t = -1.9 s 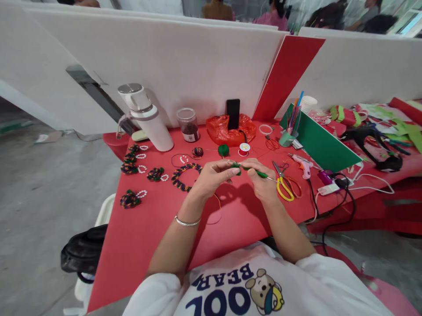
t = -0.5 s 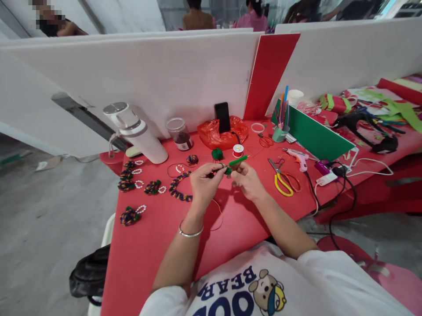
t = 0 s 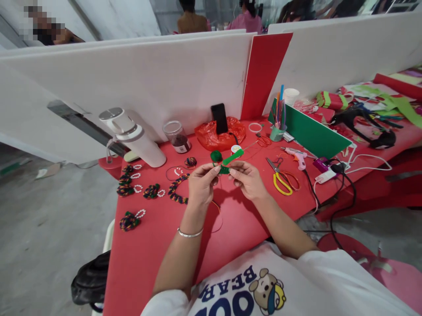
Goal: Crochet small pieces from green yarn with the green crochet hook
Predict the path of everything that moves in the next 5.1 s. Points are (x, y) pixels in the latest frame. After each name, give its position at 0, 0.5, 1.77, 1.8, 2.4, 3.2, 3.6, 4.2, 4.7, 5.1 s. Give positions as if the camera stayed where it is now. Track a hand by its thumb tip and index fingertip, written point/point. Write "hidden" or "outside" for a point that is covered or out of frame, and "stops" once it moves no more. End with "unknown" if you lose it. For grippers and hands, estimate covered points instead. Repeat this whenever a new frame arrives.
green crochet hook: (232, 158) (239, 162) (252, 175) (252, 176) (249, 184) (241, 187) (244, 186) (252, 175) (252, 173) (249, 176)
small green crocheted yarn piece: (224, 170) (227, 172) (232, 179) (231, 179) (229, 178) (227, 177) (227, 177) (230, 179) (228, 180) (226, 178)
left hand: (221, 167)/(216, 166) (227, 169)/(223, 168) (230, 176)/(227, 160) (229, 176)/(227, 160) (228, 176)/(226, 160) (225, 174)/(224, 161) (225, 177)/(225, 161) (226, 177)/(225, 163) (223, 177)/(226, 164) (220, 175)/(223, 163)
right hand: (230, 171)/(231, 165) (229, 169)/(228, 162) (235, 174)/(232, 174) (235, 175)/(231, 173) (236, 179)/(226, 174) (232, 182)/(224, 175) (233, 181)/(225, 175) (241, 172)/(232, 172) (237, 172)/(230, 171) (236, 174)/(228, 173)

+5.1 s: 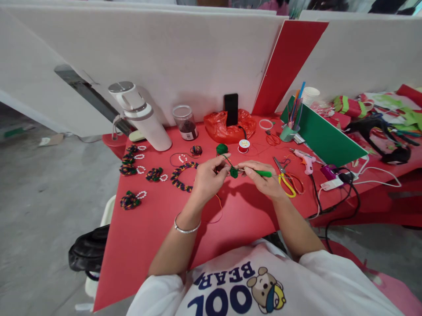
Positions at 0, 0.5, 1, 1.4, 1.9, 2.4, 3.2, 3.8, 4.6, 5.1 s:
green crochet hook: (260, 173) (258, 175) (248, 187) (246, 187) (250, 184) (249, 187) (256, 196) (260, 192) (260, 179) (262, 183)
left hand: (229, 168)/(232, 156) (228, 167)/(232, 157) (233, 170)/(233, 156) (235, 168)/(234, 154) (232, 170)/(239, 162) (231, 166)/(235, 165) (233, 175)/(235, 160) (230, 174)/(230, 161) (235, 174)/(236, 162) (237, 173)/(236, 158)
right hand: (246, 169)/(237, 167) (244, 171)/(235, 168) (238, 178)/(231, 170) (237, 177)/(234, 168) (237, 178)/(236, 173) (238, 177)/(236, 173) (235, 183)/(233, 182) (242, 188)/(237, 186) (248, 180)/(242, 177) (247, 184)/(241, 177)

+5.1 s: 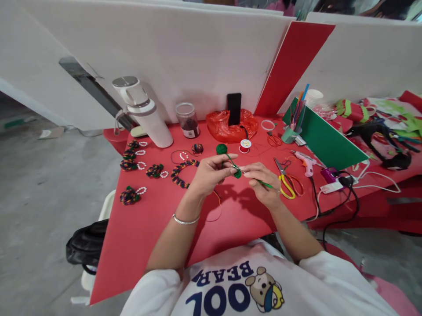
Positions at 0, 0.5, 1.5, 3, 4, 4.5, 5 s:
green crochet hook: (263, 183) (257, 192) (266, 199) (255, 183) (268, 173) stops
small green crocheted yarn piece: (237, 173) (231, 181) (235, 188) (238, 164) (238, 174) (242, 172) (244, 168)
left hand: (238, 172)/(237, 157) (240, 174)/(239, 165) (235, 182)/(238, 173) (236, 163)/(232, 148) (238, 174)/(239, 154) (241, 171)/(239, 152) (242, 169)/(240, 152)
right hand: (249, 183)/(243, 176) (240, 193)/(235, 188) (248, 200)/(242, 198) (244, 175)/(238, 168) (257, 173)/(250, 170) (260, 174)/(254, 170) (259, 172)/(254, 167)

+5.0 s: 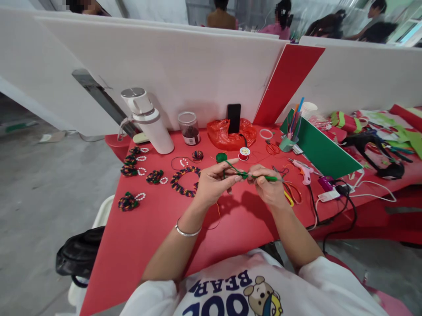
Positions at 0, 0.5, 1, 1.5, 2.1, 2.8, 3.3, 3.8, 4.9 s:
green crochet hook: (266, 178) (268, 180) (267, 178) (269, 182) (271, 182) (262, 182) (259, 177) (264, 179) (260, 192)
small green crocheted yarn piece: (243, 176) (242, 183) (238, 185) (234, 191) (233, 193) (237, 192) (238, 182) stops
left hand: (241, 177)/(239, 160) (243, 182)/(243, 163) (240, 183)/(243, 165) (236, 190)/(245, 173) (235, 194)/(247, 178) (240, 192)/(246, 176) (240, 182)/(239, 177) (240, 180)/(238, 176) (241, 180)/(239, 165)
right hand: (258, 180)/(253, 175) (256, 184)/(251, 180) (259, 182)/(252, 179) (259, 193)/(253, 186) (261, 193)/(253, 189) (259, 181)/(252, 183) (257, 171)/(252, 174) (260, 172)/(254, 174) (246, 188)/(242, 181)

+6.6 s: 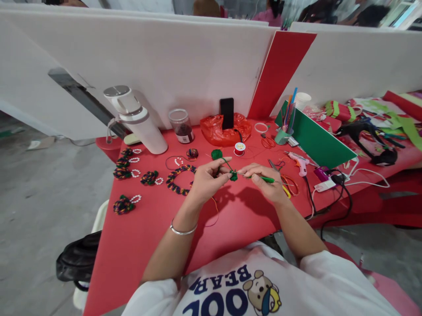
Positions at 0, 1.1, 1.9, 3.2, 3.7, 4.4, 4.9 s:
green crochet hook: (263, 178) (262, 182) (261, 183) (262, 180) (260, 182) (258, 187) (250, 193)
right hand: (252, 176)/(245, 177) (249, 179)/(243, 178) (247, 179)/(241, 178) (252, 176)/(245, 175) (249, 178)/(242, 178) (246, 182)/(240, 180) (239, 184)/(234, 181)

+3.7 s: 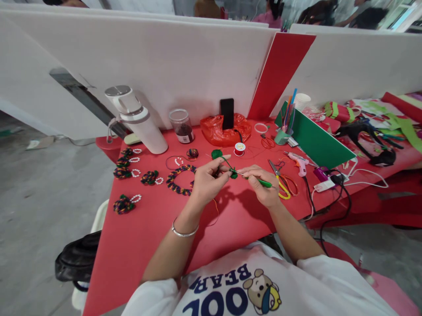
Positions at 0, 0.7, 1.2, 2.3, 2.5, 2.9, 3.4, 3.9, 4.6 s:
green crochet hook: (260, 182) (259, 186) (250, 192) (256, 188) (256, 188) (254, 188) (245, 194) (242, 194) (253, 183)
left hand: (231, 173)/(231, 157) (231, 173)/(231, 156) (229, 171)/(230, 159) (229, 172)/(231, 157) (229, 172)/(231, 157) (227, 171)/(231, 172) (224, 171)/(230, 171) (223, 169)/(228, 167) (223, 167)/(229, 163)
right hand: (249, 178)/(243, 177) (246, 181)/(241, 180) (239, 184)/(234, 181) (245, 182)/(239, 181) (244, 182)/(238, 181) (242, 181)/(236, 180) (235, 186)/(229, 183) (233, 185)/(226, 182) (241, 175)/(235, 171)

